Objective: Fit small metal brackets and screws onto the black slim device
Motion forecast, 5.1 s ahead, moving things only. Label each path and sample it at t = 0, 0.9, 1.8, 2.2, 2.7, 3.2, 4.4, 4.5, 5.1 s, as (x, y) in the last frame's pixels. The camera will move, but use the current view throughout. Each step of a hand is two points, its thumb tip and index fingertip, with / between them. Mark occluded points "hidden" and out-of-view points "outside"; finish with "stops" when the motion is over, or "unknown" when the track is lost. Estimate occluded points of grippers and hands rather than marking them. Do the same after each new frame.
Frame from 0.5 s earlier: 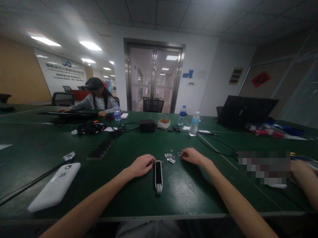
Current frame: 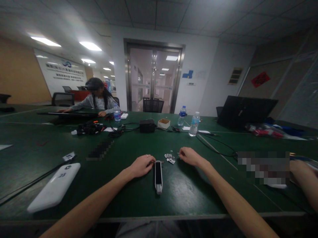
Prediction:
right hand: (181, 155)/(180, 156) (166, 160)/(165, 163) (164, 164)/(163, 163) (174, 151)/(172, 152) (180, 155)/(176, 155) (180, 156)/(178, 156) (171, 155)/(171, 153) (168, 156)/(168, 155) (159, 165)/(161, 162)

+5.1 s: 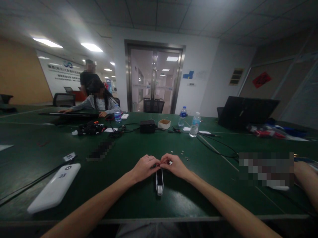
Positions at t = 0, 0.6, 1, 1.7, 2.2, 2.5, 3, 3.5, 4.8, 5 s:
left hand: (159, 167)/(159, 166) (152, 164)/(153, 162) (150, 163)/(150, 162) (154, 164)/(154, 163) (153, 164)/(154, 163) (153, 164)/(154, 162) (154, 165)/(156, 163) (154, 164)/(155, 164) (153, 165)/(152, 165) (152, 165)/(151, 165)
right hand: (159, 166)/(161, 163) (165, 162)/(164, 161) (165, 164)/(164, 163) stops

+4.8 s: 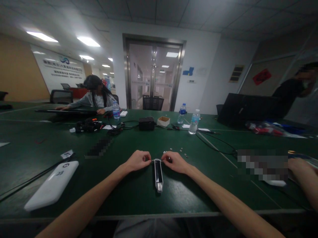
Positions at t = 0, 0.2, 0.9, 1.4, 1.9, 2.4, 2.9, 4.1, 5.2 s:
left hand: (151, 162)/(151, 162) (151, 162)/(150, 162) (153, 162)/(152, 160) (153, 162)/(153, 156) (158, 165)/(158, 163) (149, 159)/(150, 158) (150, 162)/(150, 161) (152, 164)/(151, 163) (150, 159)/(149, 159)

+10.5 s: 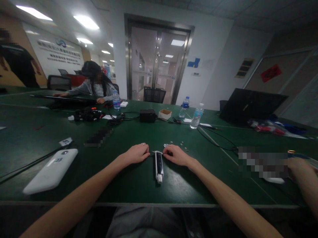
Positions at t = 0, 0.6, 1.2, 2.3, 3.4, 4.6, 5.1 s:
left hand: (149, 154)/(147, 154) (149, 155)/(148, 155) (146, 157)/(144, 156) (142, 162)/(143, 160) (150, 151)/(151, 151) (154, 156)/(153, 155) (153, 155)/(153, 155)

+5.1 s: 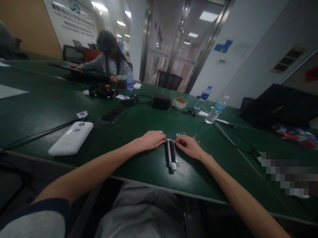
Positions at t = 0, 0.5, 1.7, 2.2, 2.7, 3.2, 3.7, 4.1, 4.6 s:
right hand: (177, 144)/(175, 144) (176, 143)/(175, 144) (177, 143)/(175, 143) (177, 143)/(175, 143) (179, 140)/(177, 140) (200, 139)/(198, 140) (203, 138)/(200, 138) (200, 139)/(199, 139) (199, 140)/(197, 139)

